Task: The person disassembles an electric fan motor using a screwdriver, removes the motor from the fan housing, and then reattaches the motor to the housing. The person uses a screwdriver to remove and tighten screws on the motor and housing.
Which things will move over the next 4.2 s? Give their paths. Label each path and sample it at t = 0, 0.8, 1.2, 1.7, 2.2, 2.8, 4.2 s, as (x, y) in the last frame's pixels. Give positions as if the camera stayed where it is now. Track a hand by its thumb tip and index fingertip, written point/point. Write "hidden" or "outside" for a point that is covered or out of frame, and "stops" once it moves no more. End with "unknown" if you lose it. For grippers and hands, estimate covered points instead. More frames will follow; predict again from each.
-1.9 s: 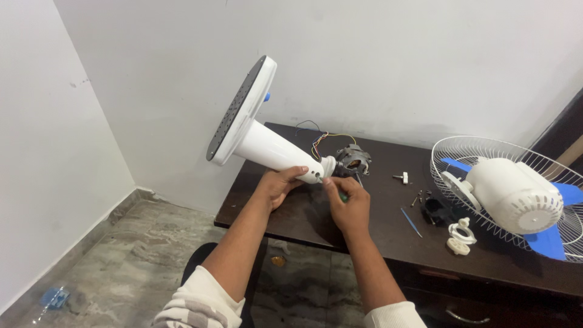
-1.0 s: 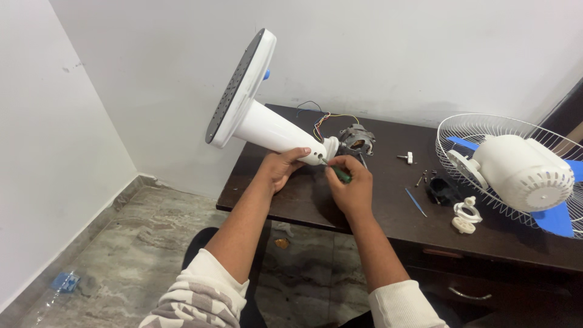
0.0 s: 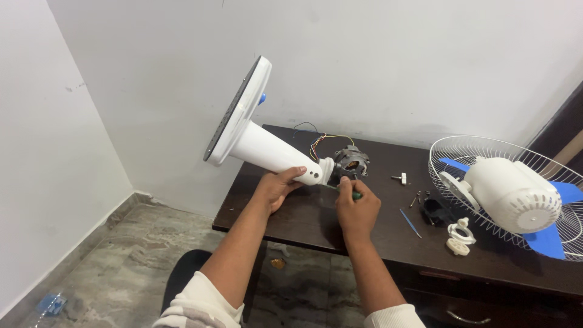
white fan stand with dark base plate: (253, 138) (246, 144) (246, 143) (252, 142) (245, 147) (268, 144) (245, 147)
green-handled screwdriver: (350, 192) (313, 196) stops
right hand: (345, 178)/(340, 189) (346, 184)/(350, 193) (353, 184)/(352, 195) (369, 181)/(354, 183) (362, 180)/(349, 182) (367, 165)/(356, 177) (352, 191)/(377, 190)

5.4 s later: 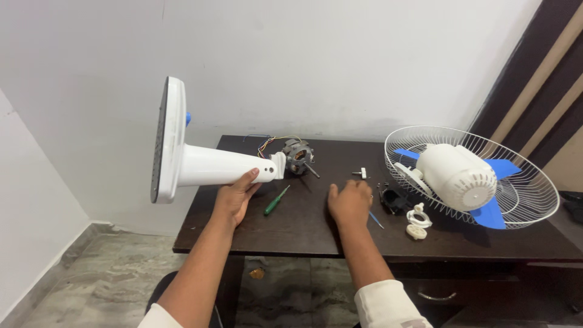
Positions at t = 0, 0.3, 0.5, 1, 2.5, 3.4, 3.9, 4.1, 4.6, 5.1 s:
white fan stand with dark base plate: (195, 160) (196, 160) (196, 160) (198, 152) (204, 149) (210, 149) (218, 152) (218, 150) (216, 156) (225, 152)
left hand: (256, 173)/(252, 166) (255, 172)/(253, 165) (256, 173)/(252, 166) (255, 175)/(252, 167) (269, 173)/(267, 166) (272, 178)/(269, 170) (275, 181)/(272, 172) (275, 180)/(273, 171) (273, 183)/(272, 168) (274, 185)/(270, 163)
right hand: (332, 187)/(349, 184) (337, 184)/(355, 179) (343, 177)/(346, 171) (272, 180)/(277, 165) (273, 181)/(281, 167) (275, 180)/(283, 171) (284, 177)/(287, 174) (281, 171)/(286, 177) (280, 177)/(286, 177) (286, 173)/(285, 178)

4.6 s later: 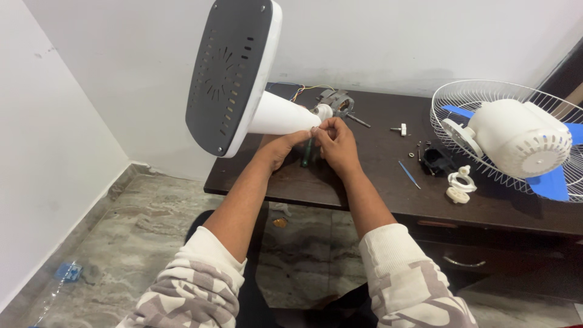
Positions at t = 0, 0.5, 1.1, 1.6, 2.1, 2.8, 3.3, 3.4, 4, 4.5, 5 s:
white fan stand with dark base plate: (251, 101) (261, 98) (268, 99) (264, 108) (246, 103) (244, 102) (236, 104) (233, 106) (229, 104) (234, 99) (249, 96)
grey metal fan motor with wires: (336, 105) (336, 105) (336, 105) (336, 105) (336, 105) (336, 105) (336, 105) (336, 105) (349, 104) (354, 100) (355, 101)
white plastic neck joint: (323, 112) (325, 113) (326, 114) (324, 121) (321, 128) (320, 127) (320, 127) (320, 127) (332, 121) (356, 117) (360, 118)
metal pivot bolt: hidden hidden (319, 133) (320, 135) (347, 124) hidden hidden hidden hidden hidden hidden
left hand: (309, 134)/(308, 118) (309, 136)/(307, 113) (313, 138)/(308, 118) (313, 140)/(307, 124) (310, 130)/(306, 123) (310, 129)/(307, 126) (307, 123)/(304, 118) (303, 121)/(299, 116) (298, 119)/(291, 113) (298, 121)/(291, 117) (300, 127)/(288, 116)
right hand: (316, 129)/(322, 129) (322, 126)/(321, 131) (326, 128)/(326, 129) (327, 130)/(324, 131) (355, 128)/(348, 125) (374, 129)/(399, 131) (358, 126)/(371, 116) (340, 128)/(344, 118) (324, 135)/(323, 121) (339, 135)/(350, 119) (299, 161)/(300, 150)

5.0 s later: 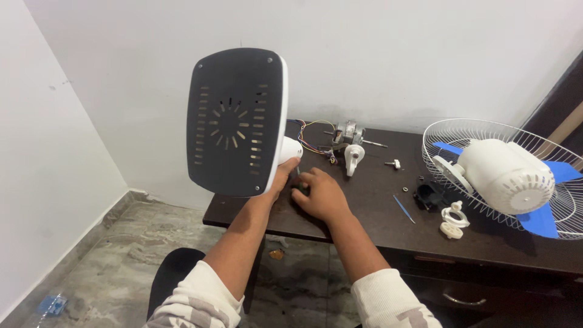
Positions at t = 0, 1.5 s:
white fan stand with dark base plate: (248, 130) (304, 138)
right hand: (295, 194)/(296, 183) (340, 173)/(331, 167)

